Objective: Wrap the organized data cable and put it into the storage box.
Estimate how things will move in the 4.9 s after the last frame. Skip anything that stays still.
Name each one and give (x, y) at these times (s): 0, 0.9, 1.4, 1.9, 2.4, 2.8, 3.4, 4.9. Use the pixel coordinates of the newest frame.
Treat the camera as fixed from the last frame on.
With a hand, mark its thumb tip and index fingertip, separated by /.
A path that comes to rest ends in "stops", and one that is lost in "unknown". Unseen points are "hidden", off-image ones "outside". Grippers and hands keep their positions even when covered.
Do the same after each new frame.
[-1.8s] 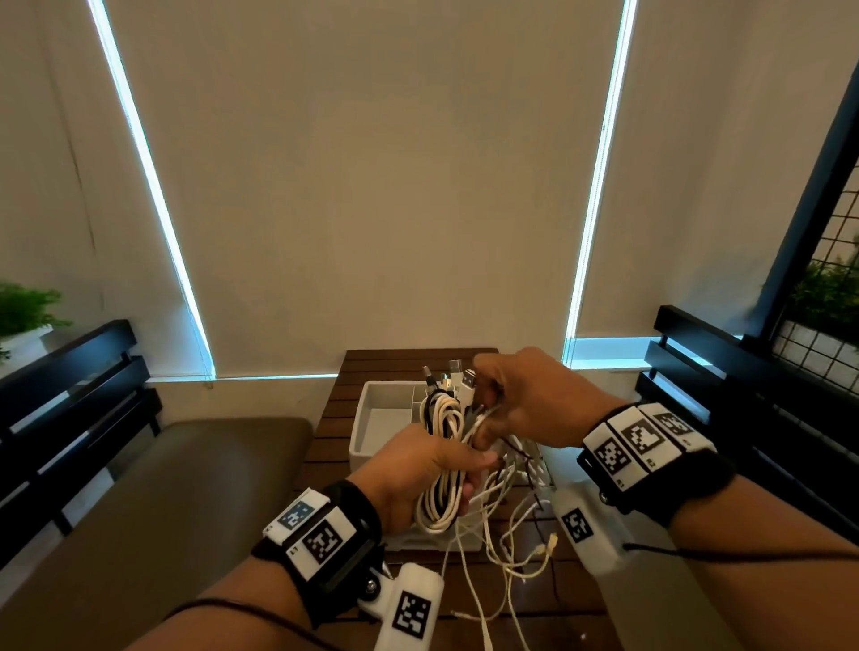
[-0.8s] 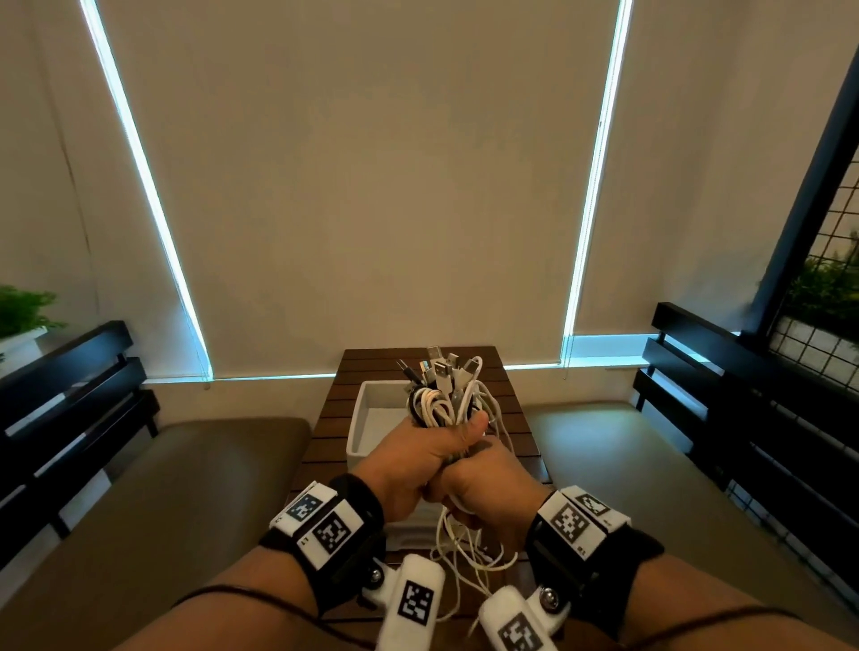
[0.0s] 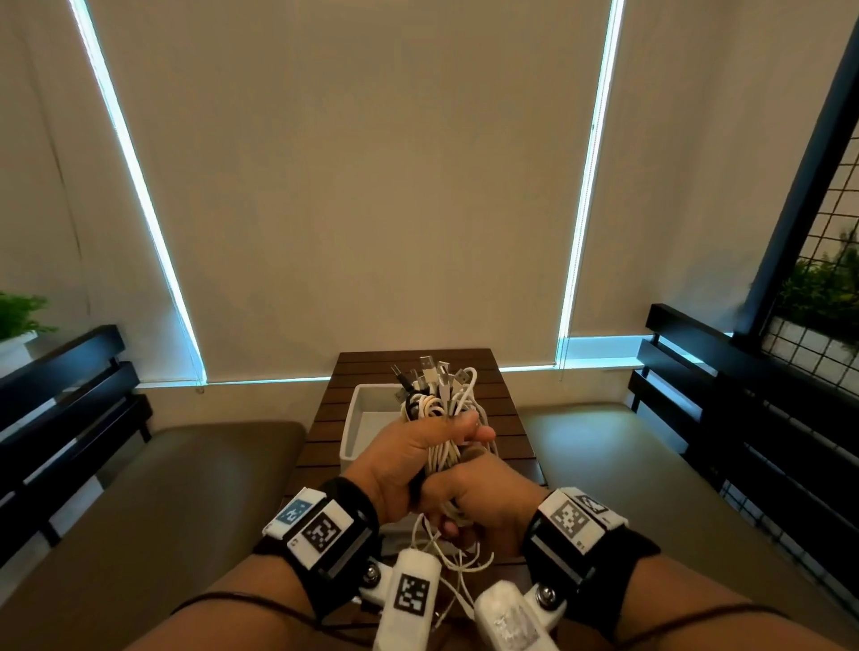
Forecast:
bundle of white and black data cables: (440, 432) (412, 438) (396, 432) (392, 450) (392, 449) (397, 443) (418, 450) (440, 457)
left hand: (471, 417)/(482, 430) (454, 422)/(437, 444) (429, 395)/(413, 428) (431, 411)/(418, 446) (427, 411)/(418, 448) (436, 405)/(425, 437) (463, 432)/(468, 437) (471, 466)/(481, 431)
right hand: (421, 510)/(428, 509) (445, 435)/(439, 353) (454, 378)/(442, 392) (462, 393)/(461, 413) (443, 395)/(426, 427) (459, 400)/(445, 437) (455, 392)/(455, 416) (448, 410)/(460, 422)

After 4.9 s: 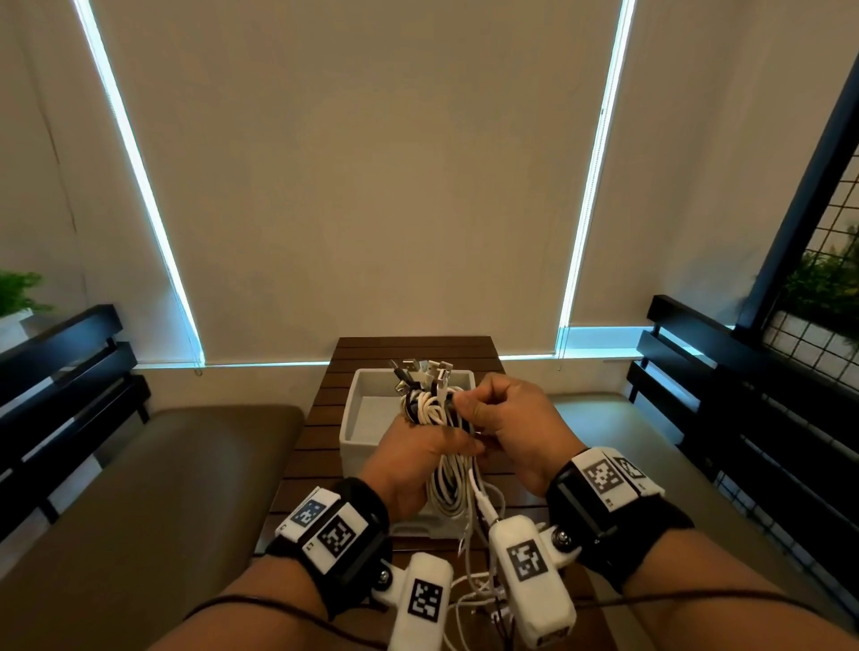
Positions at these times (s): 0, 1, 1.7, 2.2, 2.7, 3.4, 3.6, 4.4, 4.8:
bundle of white and black data cables: (443, 442) (444, 424) (438, 430) (447, 418) (438, 417) (432, 411) (431, 405) (429, 408) (404, 416)
left hand: (473, 451)/(484, 417) (462, 397)/(479, 383) (448, 411)/(474, 363) (469, 396)/(472, 388) (474, 397)/(464, 394) (478, 394)/(471, 390) (464, 391)/(455, 381) (464, 382)/(462, 390) (442, 395)/(427, 411)
right hand: (452, 395)/(464, 407) (435, 496)/(424, 464) (445, 516)/(456, 509) (432, 491)/(445, 485) (448, 478)/(443, 474) (439, 447)/(450, 425) (442, 478)/(440, 419) (442, 477)/(437, 427) (451, 510)/(459, 497)

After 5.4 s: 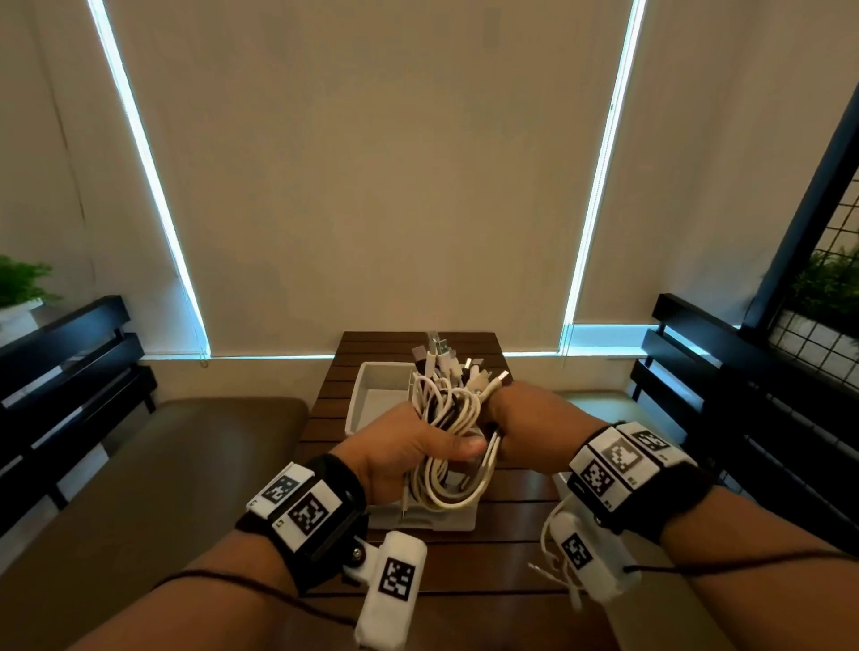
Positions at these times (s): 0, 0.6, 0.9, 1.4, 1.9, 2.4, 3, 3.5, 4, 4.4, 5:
bundle of white and black data cables: (447, 432) (446, 441) (441, 437) (444, 413) (449, 429) (447, 427) (434, 434) (420, 442) (415, 436) (413, 434) (404, 424)
left hand: (481, 449)/(487, 428) (471, 480)/(481, 456) (472, 460)/(477, 440) (472, 412)/(475, 400) (491, 432)/(497, 426) (487, 440)/(489, 424) (467, 443)/(470, 425) (447, 460)/(449, 450) (445, 446)/(445, 438) (444, 443)/(434, 443) (438, 437)/(422, 430)
right hand: (477, 441)/(480, 439) (469, 431)/(483, 425) (464, 428)/(466, 392) (433, 491)/(412, 448) (437, 507)/(427, 465) (453, 524)/(436, 493) (415, 534)/(412, 493) (452, 447)/(458, 358) (448, 412)/(458, 413) (468, 410)/(460, 406) (483, 405)/(470, 411)

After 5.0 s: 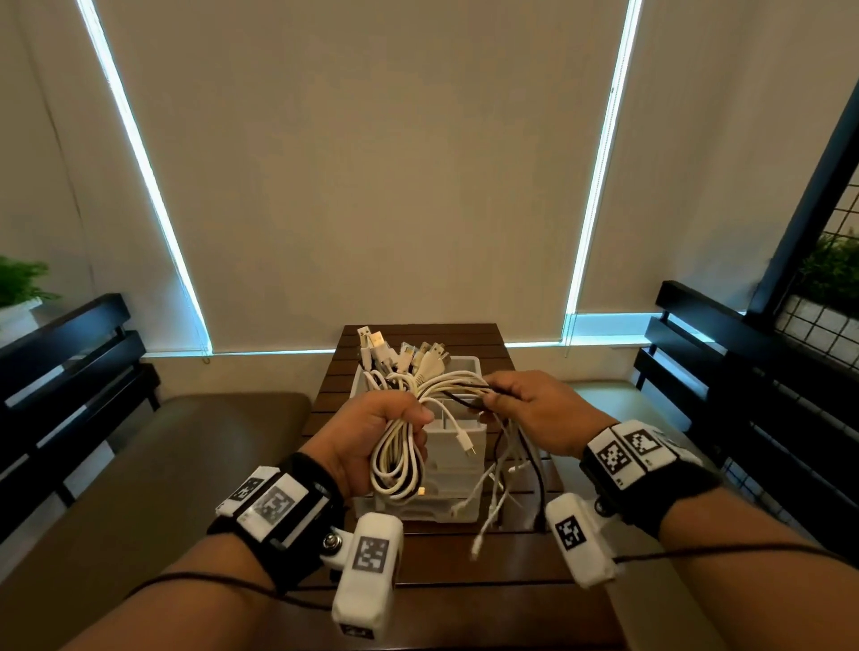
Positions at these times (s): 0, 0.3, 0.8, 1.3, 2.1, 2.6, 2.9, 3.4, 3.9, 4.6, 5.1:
bundle of white and black data cables: (401, 417) (405, 421) (382, 403) (384, 411) (391, 419) (413, 427) (429, 438) (437, 433) (437, 441) (432, 443) (439, 433)
left hand: (435, 430)/(420, 423) (435, 433)/(418, 429) (404, 403)/(395, 402) (411, 421)/(395, 418) (422, 430)/(418, 429) (443, 432)/(446, 418) (455, 440)/(466, 415) (466, 430)/(471, 405) (466, 450)/(474, 417) (464, 448)/(471, 434) (477, 434)/(481, 411)
right hand: (482, 397)/(469, 403) (493, 404)/(483, 396) (511, 422)/(514, 436) (479, 436)/(498, 356) (437, 411)/(446, 408) (447, 394)/(444, 428) (446, 387)/(439, 419) (445, 374)/(433, 383) (456, 415)/(464, 431) (459, 399)/(466, 412) (467, 377)/(444, 415)

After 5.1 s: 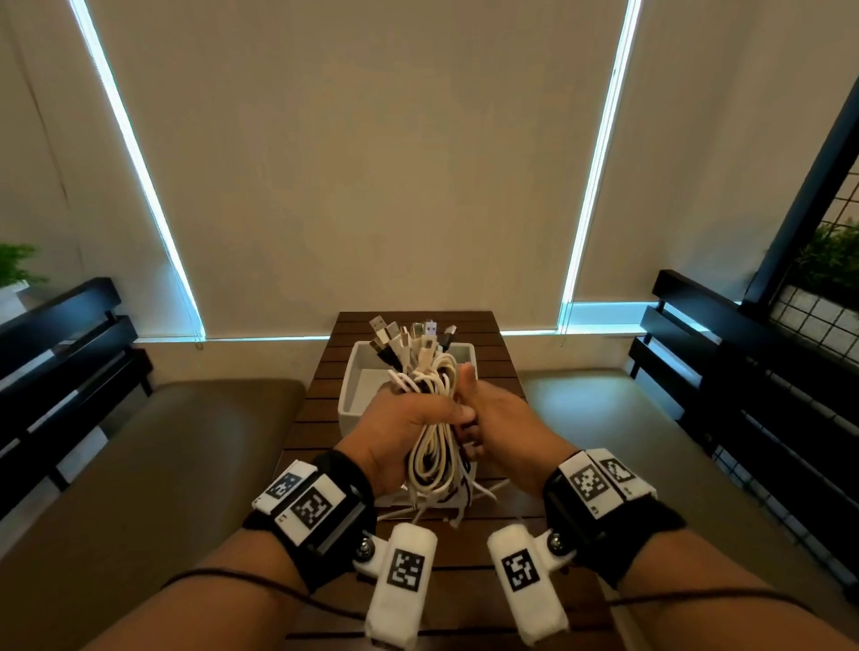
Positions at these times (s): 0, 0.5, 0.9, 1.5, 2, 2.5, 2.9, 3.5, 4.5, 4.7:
bundle of white and black data cables: (432, 419) (424, 407) (426, 410) (437, 413) (435, 407) (415, 400) (394, 396) (422, 418) (442, 437) (427, 428)
left hand: (470, 420)/(475, 397) (454, 407)/(445, 384) (463, 410)/(458, 386) (473, 408)/(480, 391) (500, 399)/(471, 391) (452, 401)/(445, 389) (432, 391)/(422, 390) (450, 445)/(455, 424) (468, 475)/(480, 439) (457, 458)/(467, 429)
right hand: (460, 362)/(437, 401) (417, 475)/(405, 422) (418, 477)/(401, 428) (424, 484)/(410, 468) (431, 486)/(426, 463) (411, 491)/(418, 399) (417, 507)/(435, 498) (464, 459)/(480, 460) (463, 485)/(447, 419) (454, 458)/(472, 327)

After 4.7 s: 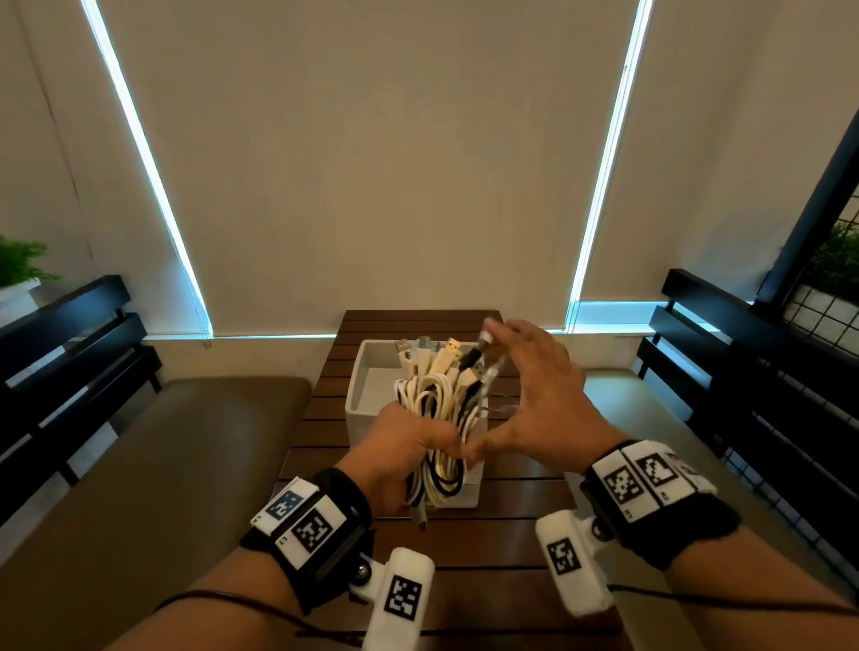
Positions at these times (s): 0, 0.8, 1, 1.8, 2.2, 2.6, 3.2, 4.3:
bundle of white and black data cables: (435, 428) (423, 427) (428, 431) (429, 459) (410, 455) (411, 456) (406, 451) (422, 459)
left hand: (465, 459)/(475, 430) (447, 457)/(464, 422) (446, 459)/(465, 432) (460, 482)/(477, 444) (441, 483)/(456, 436) (435, 487)/(453, 439) (431, 481)/(444, 450) (446, 480)/(462, 435)
right hand: (462, 458)/(480, 327) (445, 423)/(438, 430) (450, 426)/(440, 418) (452, 462)/(434, 436) (445, 462)/(449, 460) (462, 450)/(453, 355) (467, 403)/(466, 420) (462, 440)/(450, 443)

